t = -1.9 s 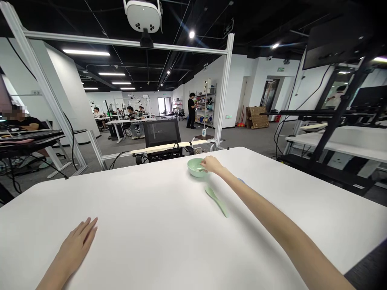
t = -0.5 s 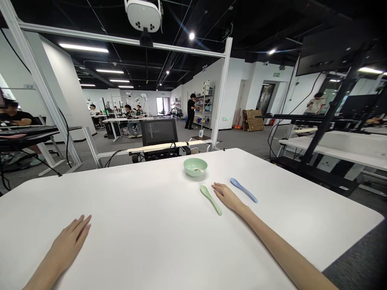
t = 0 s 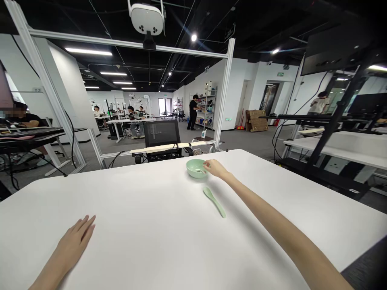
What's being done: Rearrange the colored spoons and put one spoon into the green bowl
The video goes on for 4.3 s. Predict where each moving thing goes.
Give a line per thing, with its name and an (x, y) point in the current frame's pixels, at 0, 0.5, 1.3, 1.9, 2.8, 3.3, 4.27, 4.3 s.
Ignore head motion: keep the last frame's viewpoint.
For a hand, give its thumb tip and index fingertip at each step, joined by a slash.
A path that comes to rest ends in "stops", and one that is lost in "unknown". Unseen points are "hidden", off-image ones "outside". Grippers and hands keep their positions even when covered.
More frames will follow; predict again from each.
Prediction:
beige spoon: (200, 171) (198, 168) (178, 208) (177, 207) (179, 213) stops
green spoon: (215, 201) (215, 201) (215, 201) (215, 201) (229, 191) (235, 193) stops
blue spoon: (248, 191) (248, 191) (248, 191) (248, 191) (248, 191) (246, 189) (215, 197) (215, 197)
right hand: (205, 166)/(204, 166) (198, 167)/(198, 168) (182, 213)/(178, 212) (179, 212)/(176, 209) (230, 192)/(230, 193) (247, 190)/(246, 191) (213, 193)/(217, 203) (216, 192)/(218, 199)

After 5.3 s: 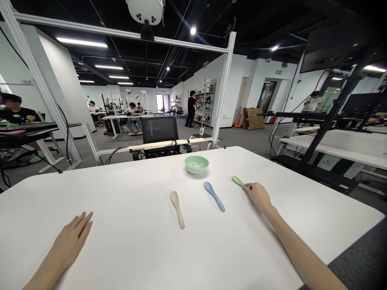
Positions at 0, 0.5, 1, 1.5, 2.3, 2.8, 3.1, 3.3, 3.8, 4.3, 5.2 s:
beige spoon: (178, 209) (178, 209) (178, 209) (178, 209) (178, 209) (178, 209) (178, 209) (177, 208) (191, 170) (195, 165) (199, 168)
right hand: (241, 182)/(243, 189) (243, 185)/(244, 189) (244, 185)/(244, 187) (224, 182)/(220, 176) (220, 187)/(216, 184) (221, 187)/(217, 183) (197, 191)/(194, 189) (176, 206)/(178, 203) (194, 172)/(191, 173) (195, 164)/(196, 160) (215, 174)/(211, 172)

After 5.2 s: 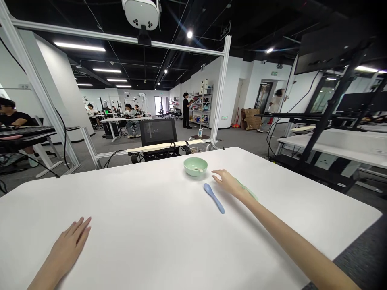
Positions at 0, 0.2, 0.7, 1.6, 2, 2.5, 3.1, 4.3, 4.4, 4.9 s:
beige spoon: (198, 169) (198, 169) (198, 169) (195, 167) (198, 161) (222, 184) (212, 194) stops
blue spoon: (214, 197) (214, 197) (214, 197) (214, 197) (214, 197) (213, 195) (190, 207) (184, 209) stops
left hand: (88, 229)/(88, 219) (88, 229)/(89, 219) (87, 229)/(88, 220) (87, 230)/(91, 219) (150, 205)/(157, 197) (229, 211)/(223, 195) (199, 226)/(197, 207) (193, 227)/(192, 207) stops
right hand: (214, 176)/(210, 173) (217, 185)/(214, 180) (219, 188)/(216, 185) (195, 166)/(197, 170) (200, 163)/(196, 160) (222, 184)/(219, 182) (214, 196)/(211, 190) (213, 198)/(209, 195) stops

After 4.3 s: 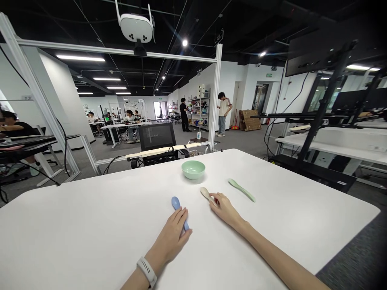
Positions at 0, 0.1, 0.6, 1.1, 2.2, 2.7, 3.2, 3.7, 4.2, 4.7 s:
left hand: (191, 230)/(190, 211) (191, 231)/(190, 211) (191, 230)/(191, 211) (191, 230)/(190, 212) (190, 230)/(191, 212) (191, 230)/(191, 213) (190, 230)/(190, 213) (171, 222)/(172, 206) (90, 235)/(90, 225) (89, 237)/(90, 227)
right hand: (211, 201)/(207, 198) (211, 201)/(207, 197) (211, 200)/(208, 197) (211, 200)/(207, 197) (211, 200)/(207, 198) (211, 200)/(208, 198) (211, 200)/(208, 197) (215, 191)/(212, 189) (217, 190)/(213, 185) (218, 190)/(213, 187)

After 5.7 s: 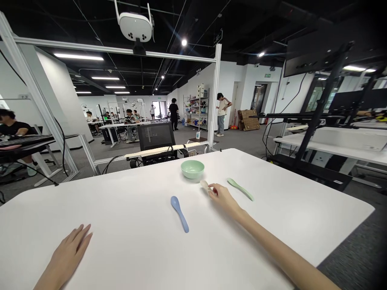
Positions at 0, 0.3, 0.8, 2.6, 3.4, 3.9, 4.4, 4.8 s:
beige spoon: (208, 188) (199, 167) (195, 170) (196, 171) (208, 178) (210, 195) (210, 196) (212, 199)
right hand: (210, 190)/(207, 188) (201, 167)/(199, 170) (196, 169)/(197, 172) (203, 166)/(201, 167) (209, 178)/(209, 184) (212, 198)/(210, 199) (211, 197)/(211, 196) (240, 188)/(240, 190)

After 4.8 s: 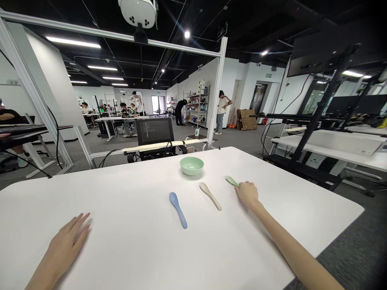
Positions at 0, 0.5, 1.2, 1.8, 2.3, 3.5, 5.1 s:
green spoon: (236, 184) (171, 205) (175, 213) (178, 209) stops
blue spoon: (178, 209) (178, 209) (195, 191) (235, 184) stops
left hand: (87, 227)/(89, 216) (172, 201)/(172, 219) (176, 204)/(171, 212) (181, 208)/(175, 209) (182, 206)/(174, 209) (175, 200)/(174, 209) unknown
right hand: (238, 186)/(238, 188) (170, 211)/(174, 217) (194, 196)/(189, 190) (232, 184)/(231, 187) (232, 184)/(232, 186) (233, 183)/(233, 185) (235, 182)/(233, 179)

